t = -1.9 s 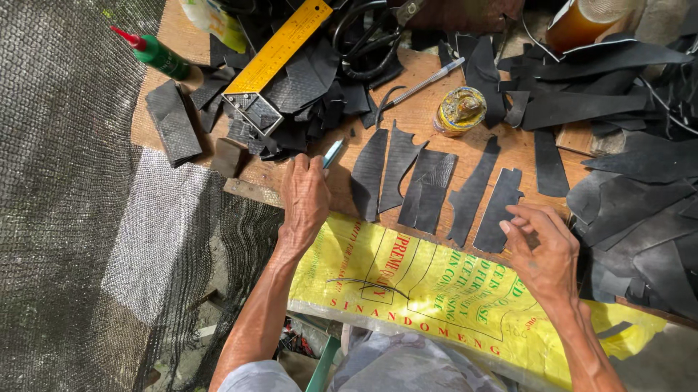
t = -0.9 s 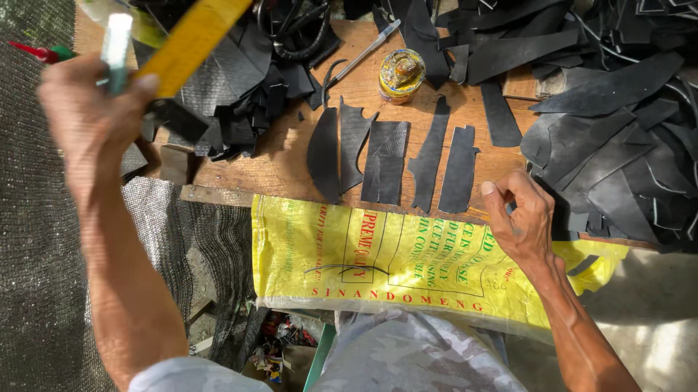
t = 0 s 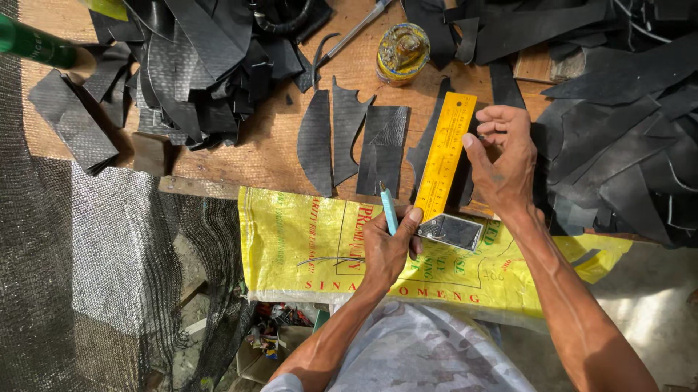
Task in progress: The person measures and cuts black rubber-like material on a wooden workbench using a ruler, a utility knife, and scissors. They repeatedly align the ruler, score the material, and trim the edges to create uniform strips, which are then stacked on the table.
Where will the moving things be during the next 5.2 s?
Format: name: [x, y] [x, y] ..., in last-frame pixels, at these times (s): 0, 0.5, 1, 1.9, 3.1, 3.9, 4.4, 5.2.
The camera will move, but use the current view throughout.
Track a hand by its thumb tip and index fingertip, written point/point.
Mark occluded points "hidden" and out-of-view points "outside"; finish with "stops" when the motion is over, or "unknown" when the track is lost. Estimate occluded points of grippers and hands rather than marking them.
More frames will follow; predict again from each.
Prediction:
right hand: [466, 135]/[480, 112] [454, 146]/[457, 123] [447, 147]/[455, 122] [448, 151]/[443, 119] [452, 132]/[449, 105] [445, 158]/[442, 121] [445, 158]/[442, 120] [443, 131]/[453, 90]

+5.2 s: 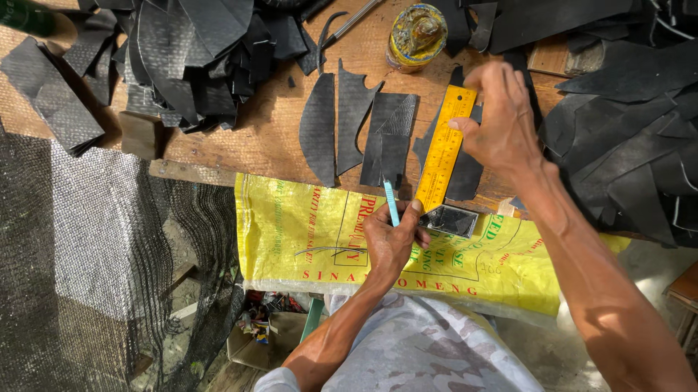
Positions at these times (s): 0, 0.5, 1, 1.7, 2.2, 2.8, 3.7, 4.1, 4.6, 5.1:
light blue utility knife: [392, 203] [391, 205] [391, 206] [389, 205] [390, 205] [392, 205] [388, 164] [381, 161] [376, 144] [386, 151]
left hand: [416, 202]/[419, 210] [415, 205]/[420, 208] [418, 207]/[420, 207] [415, 206]/[419, 209] [416, 206]/[419, 209] [416, 209]/[415, 211] [392, 175]/[391, 154] [390, 172]/[390, 153] [374, 159]/[384, 155] [382, 160]/[389, 175]
right hand: [452, 121]/[466, 79] [442, 123]/[458, 62] [453, 128]/[457, 64] [450, 126]/[455, 102] [432, 188]/[450, 115] [425, 197]/[453, 112] [430, 191]/[447, 112] [428, 190]/[447, 112] [422, 185]/[446, 106] [428, 189]/[446, 108]

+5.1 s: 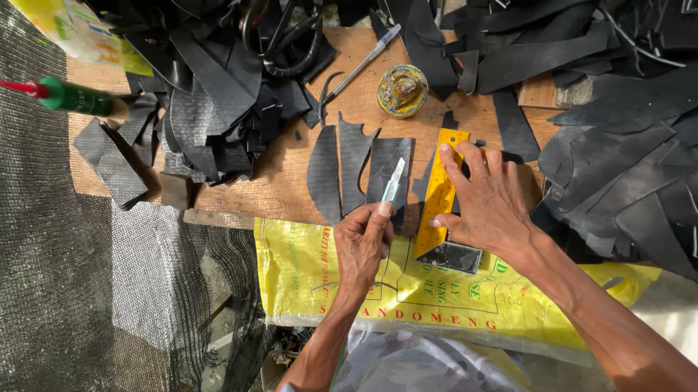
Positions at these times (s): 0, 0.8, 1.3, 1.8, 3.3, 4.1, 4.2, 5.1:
light blue utility knife: [389, 194] [401, 188] [430, 168] [422, 181] [435, 165] [428, 203] [428, 204] [417, 260]
left hand: [385, 204]/[395, 216] [409, 196]/[411, 188] [431, 179]/[434, 177] [418, 193]/[420, 176] [435, 176]/[436, 177] [428, 219]/[428, 220] [428, 219]/[428, 220] [416, 278]/[415, 266]
right hand: [436, 227]/[444, 150] [444, 225]/[446, 151] [459, 221]/[447, 151] [446, 221]/[446, 149] [461, 218]/[445, 151] [449, 224]/[447, 152] [447, 225]/[448, 153] [434, 231]/[452, 153]

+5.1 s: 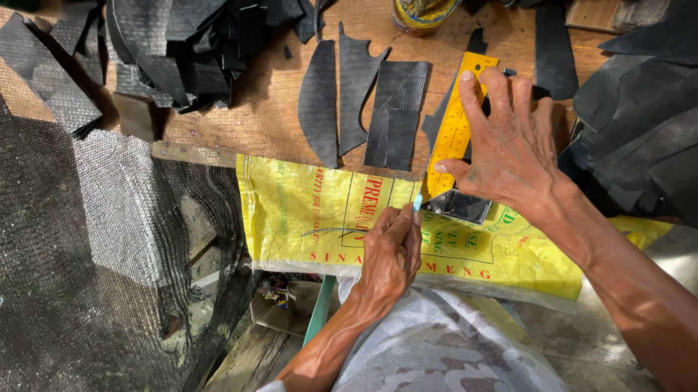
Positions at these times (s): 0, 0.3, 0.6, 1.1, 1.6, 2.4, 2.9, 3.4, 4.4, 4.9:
light blue utility knife: [418, 204] [415, 208] [417, 207] [418, 206] [418, 204] [416, 211] [441, 111] [453, 89] [444, 116] [428, 165]
left hand: [415, 222]/[416, 210] [414, 222]/[414, 209] [415, 221]/[416, 206] [417, 219]/[418, 202] [417, 218]/[418, 200] [414, 225]/[415, 215] [438, 130]/[437, 132] [450, 103]/[451, 101] [440, 136]/[440, 138] [424, 189]/[426, 177]
right hand: [440, 173]/[472, 81] [433, 174]/[471, 82] [439, 178]/[472, 80] [439, 178]/[471, 81] [439, 178]/[471, 82] [438, 178]/[471, 81] [456, 159]/[465, 75] [470, 159]/[465, 76] [465, 163]/[465, 79] [450, 165]/[466, 78]

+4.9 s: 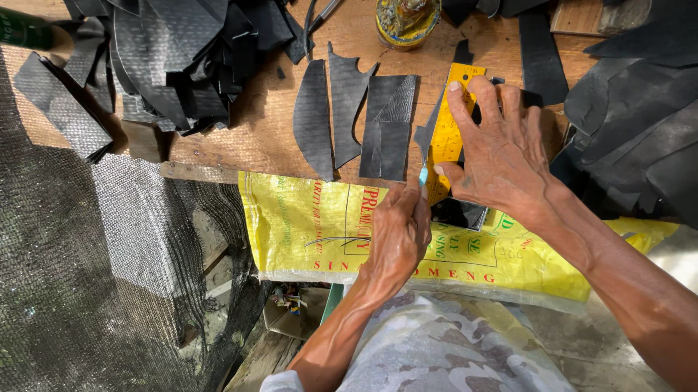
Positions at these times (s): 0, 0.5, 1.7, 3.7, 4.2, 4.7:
light blue utility knife: [423, 176] [417, 204] [414, 211] [273, 139] stops
yellow try square ruler: [448, 140] [448, 140] [449, 139] [398, 105] outside hidden
left hand: [420, 199]/[422, 188] [415, 221]/[418, 215] [415, 226]/[417, 213] [347, 153]/[351, 134] outside unknown
right hand: [446, 174]/[456, 90] [445, 176]/[458, 93] [439, 182]/[461, 93] [611, 172]/[663, 131] outside [614, 132]/[622, 139]

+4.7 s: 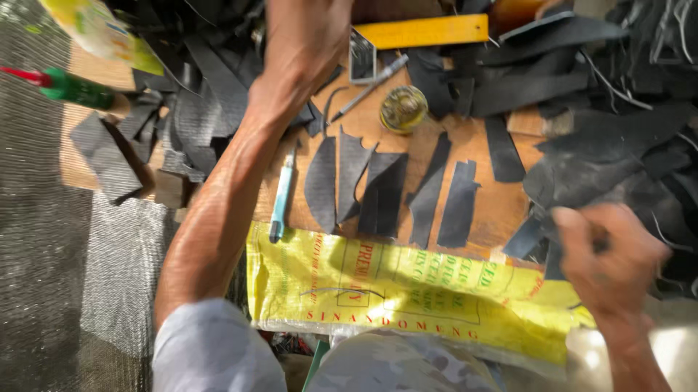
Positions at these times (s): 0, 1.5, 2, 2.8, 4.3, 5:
long notched black rubber strip: [429, 193] [290, 193] [269, 203] [260, 97] [301, 114] [302, 121]
large black-handled scissors: [294, 40] [294, 40] [317, 17] [401, 244] [378, 238] [381, 236]
right hand: [562, 213]/[569, 218] [338, 218]/[346, 197] [285, 37]/[316, 35] [400, 290]/[408, 265] [384, 252]/[393, 257] [391, 254]/[396, 261]

